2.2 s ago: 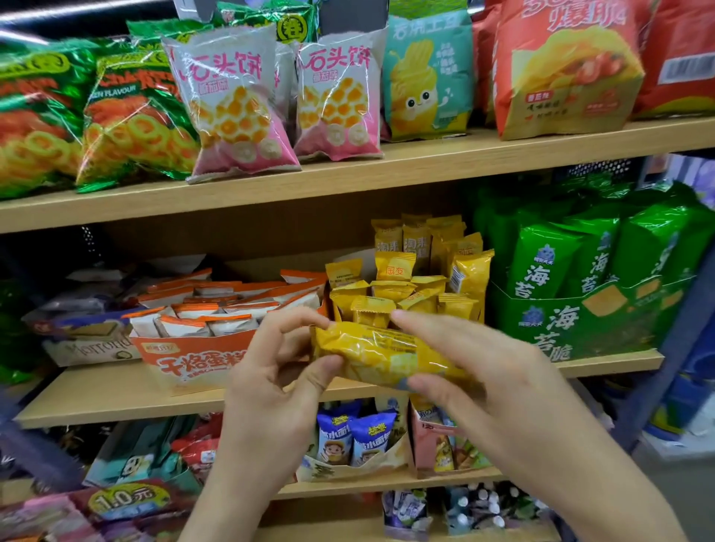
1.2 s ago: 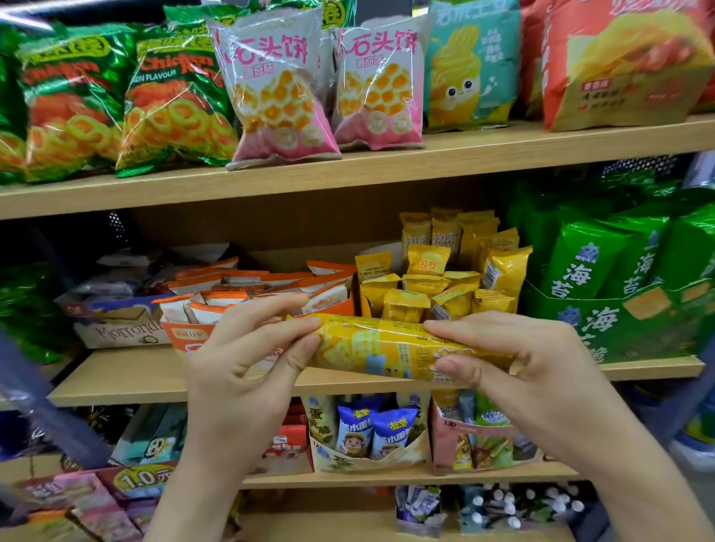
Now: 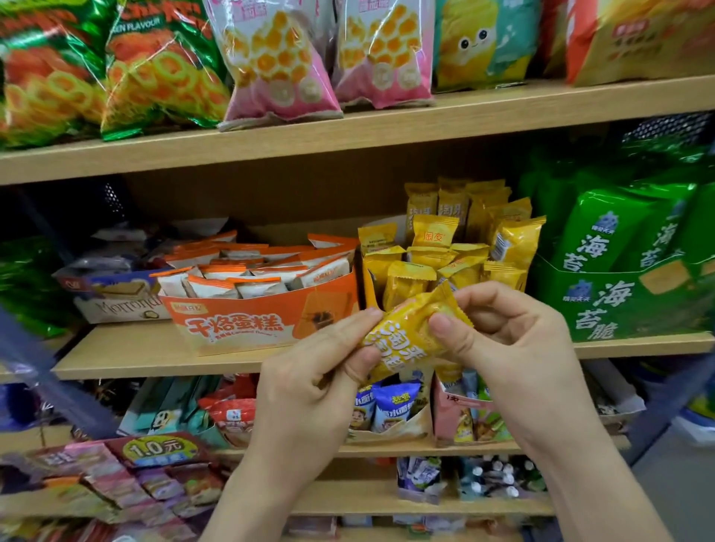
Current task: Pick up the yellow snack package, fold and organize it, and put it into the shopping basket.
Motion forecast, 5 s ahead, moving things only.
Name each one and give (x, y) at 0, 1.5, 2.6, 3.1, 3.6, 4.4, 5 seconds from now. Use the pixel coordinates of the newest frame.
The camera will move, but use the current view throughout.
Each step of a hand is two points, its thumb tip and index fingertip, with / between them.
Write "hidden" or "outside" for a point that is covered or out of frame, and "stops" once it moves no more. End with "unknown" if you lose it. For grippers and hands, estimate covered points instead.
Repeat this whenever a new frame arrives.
yellow snack package: (411, 332) (369, 359) (376, 370) (383, 369) (378, 353) (390, 355) (369, 343)
left hand: (374, 348)/(372, 295) (329, 326)/(323, 312) (332, 335)/(333, 325) (354, 359)/(353, 341) (298, 339)/(302, 332) (365, 368)/(368, 331) (372, 369)/(388, 326)
right hand: (435, 329)/(438, 308) (364, 392)/(355, 306) (374, 397)/(357, 315) (379, 390)/(357, 315) (400, 380)/(385, 324) (381, 376)/(384, 326) (405, 369)/(401, 313)

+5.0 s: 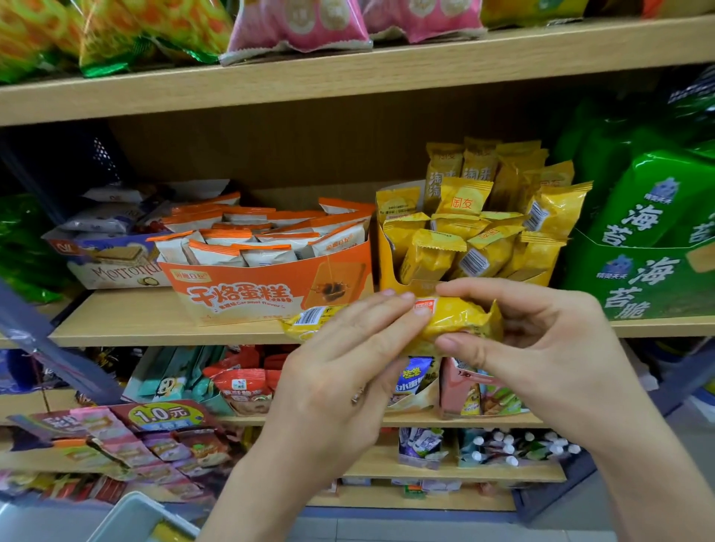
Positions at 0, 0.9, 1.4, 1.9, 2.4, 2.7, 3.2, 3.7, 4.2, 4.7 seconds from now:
yellow snack package: (397, 321) (433, 335) (440, 318) (562, 330) (576, 310) (580, 330) (594, 330) (688, 99) (519, 210) (532, 215)
yellow display box of snack packages: (467, 270) (467, 270) (467, 270) (467, 270) (473, 272) (464, 287) stops
left hand: (397, 348)/(418, 302) (399, 338)/(407, 302) (486, 370)/(441, 240) (452, 319)/(457, 294) (437, 298)/(444, 303) (449, 314)/(451, 309) (525, 232)/(495, 187) (511, 284)/(478, 265) (520, 267)/(488, 244) (552, 239)/(520, 179)
right hand: (443, 351)/(437, 288) (404, 346)/(446, 332) (458, 307)/(466, 284) (594, 274)/(602, 260) (595, 269)/(586, 233) (606, 271)/(588, 237) (623, 255)/(612, 225) outside (520, 204)/(500, 165) (572, 190)/(562, 143)

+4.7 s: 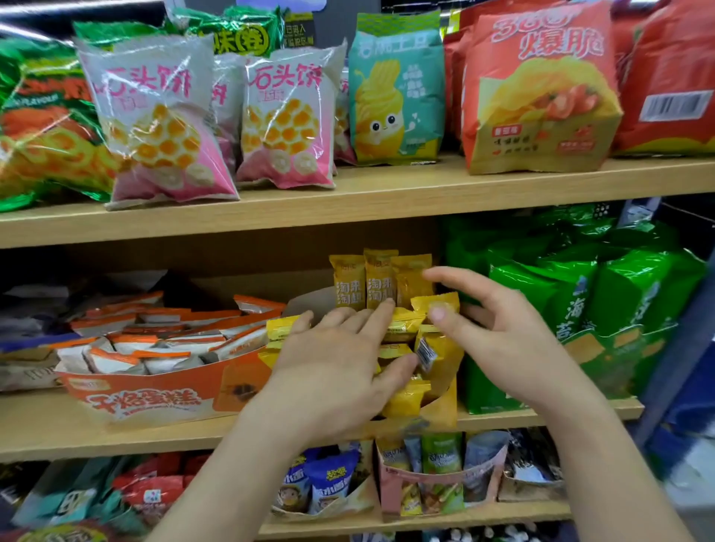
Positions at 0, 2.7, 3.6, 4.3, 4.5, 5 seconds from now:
yellow snack package: (437, 313) hidden (565, 335) (539, 420) (542, 453) (548, 448)

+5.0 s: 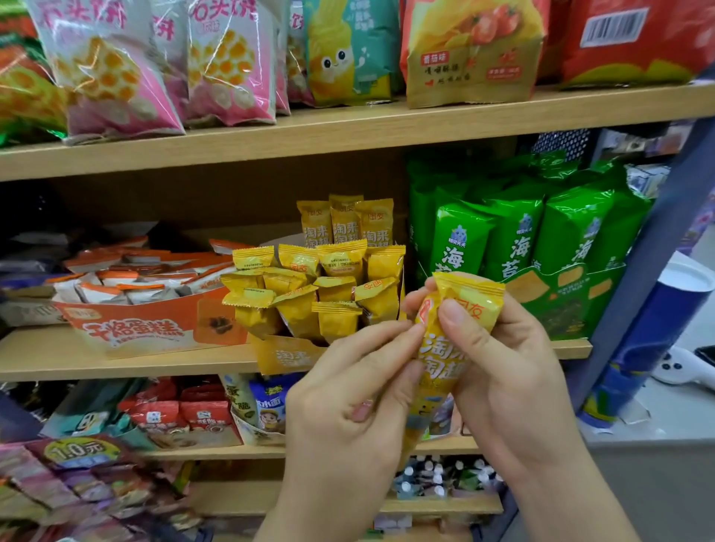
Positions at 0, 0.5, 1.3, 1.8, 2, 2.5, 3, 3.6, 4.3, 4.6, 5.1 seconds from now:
yellow snack package: (445, 352) (406, 383) (402, 362) (397, 335) (390, 340) (389, 349) (371, 335) (379, 338) (382, 323) (391, 321) (394, 303)
left hand: (417, 354)/(420, 312) (383, 333)/(388, 303) (370, 309)/(371, 296) (376, 312)/(393, 279) (360, 306)/(377, 310) (364, 324)/(377, 303) (308, 308)/(321, 287) (339, 330)/(356, 304) (333, 334)/(340, 285) (356, 337)/(368, 288) (368, 342)/(369, 260)
right hand: (450, 318)/(428, 296) (376, 350)/(371, 280) (376, 328)/(380, 299) (373, 357)/(380, 311) (361, 360)/(377, 305) (371, 364)/(360, 324) (389, 370)/(368, 298) (383, 360)/(363, 294) (413, 344)/(406, 280) (393, 336)/(402, 280) (411, 307)/(421, 276)

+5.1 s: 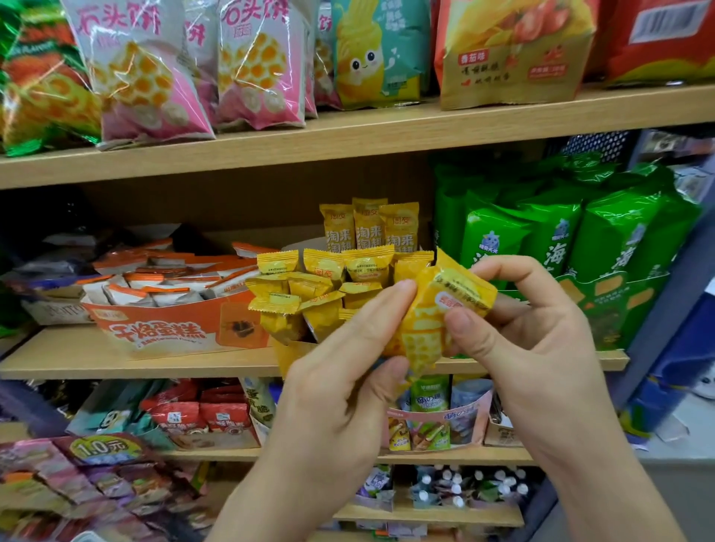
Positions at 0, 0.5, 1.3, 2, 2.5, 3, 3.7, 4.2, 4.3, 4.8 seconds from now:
yellow snack package: (433, 315) (419, 364) (437, 353) (472, 342) (502, 300) (546, 194) (417, 255) (413, 267) stops
yellow snack package: (412, 266) (412, 266) (412, 266) (412, 266) (412, 266) (412, 266) (388, 234) (400, 234) (409, 226) (497, 176)
left hand: (403, 354)/(406, 269) (439, 344)/(418, 324) (427, 307)/(420, 335) (432, 295)/(434, 314) (437, 249)/(461, 249) (416, 268)/(411, 231) (381, 243)/(380, 219) (392, 237)/(390, 212) (394, 226)/(402, 196) (417, 271)/(410, 248)
right hand: (454, 321)/(463, 287) (425, 351)/(434, 309) (437, 332)/(435, 324) (484, 308)/(443, 296) (478, 305)/(478, 253) (527, 188)/(584, 131) (419, 259)/(412, 234) (419, 229)/(424, 183) (402, 238)/(404, 207) (482, 194)/(517, 148)

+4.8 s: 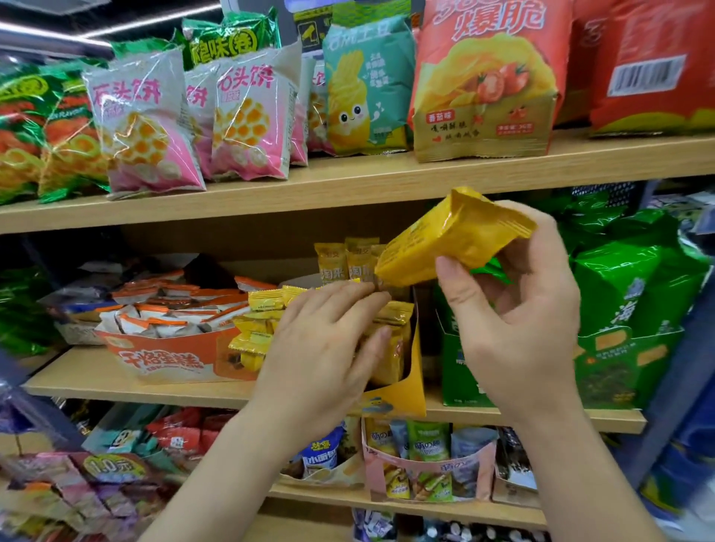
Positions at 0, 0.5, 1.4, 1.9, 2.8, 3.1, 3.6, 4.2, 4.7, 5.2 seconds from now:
yellow snack package: (449, 238) (484, 335) (431, 503) (360, 534) (358, 474) (366, 455) (365, 434) (367, 435) (371, 429) (377, 419)
left hand: (387, 323)/(388, 295) (340, 266)/(367, 268) (404, 397)/(423, 349) (355, 421)/(361, 411) (328, 447)/(339, 428) (349, 452)/(359, 421) (308, 419)/(325, 398) (298, 420)/(316, 393) (342, 443)/(353, 397) (339, 442)/(355, 383)
right hand: (438, 254)/(469, 211) (516, 405)/(585, 351) (388, 443)/(382, 367) (332, 488)/(336, 405) (336, 506)/(336, 428) (340, 495)/(345, 428) (361, 478)/(352, 418) (389, 485)/(369, 403) (365, 482)/(349, 411) (356, 471)/(349, 391)

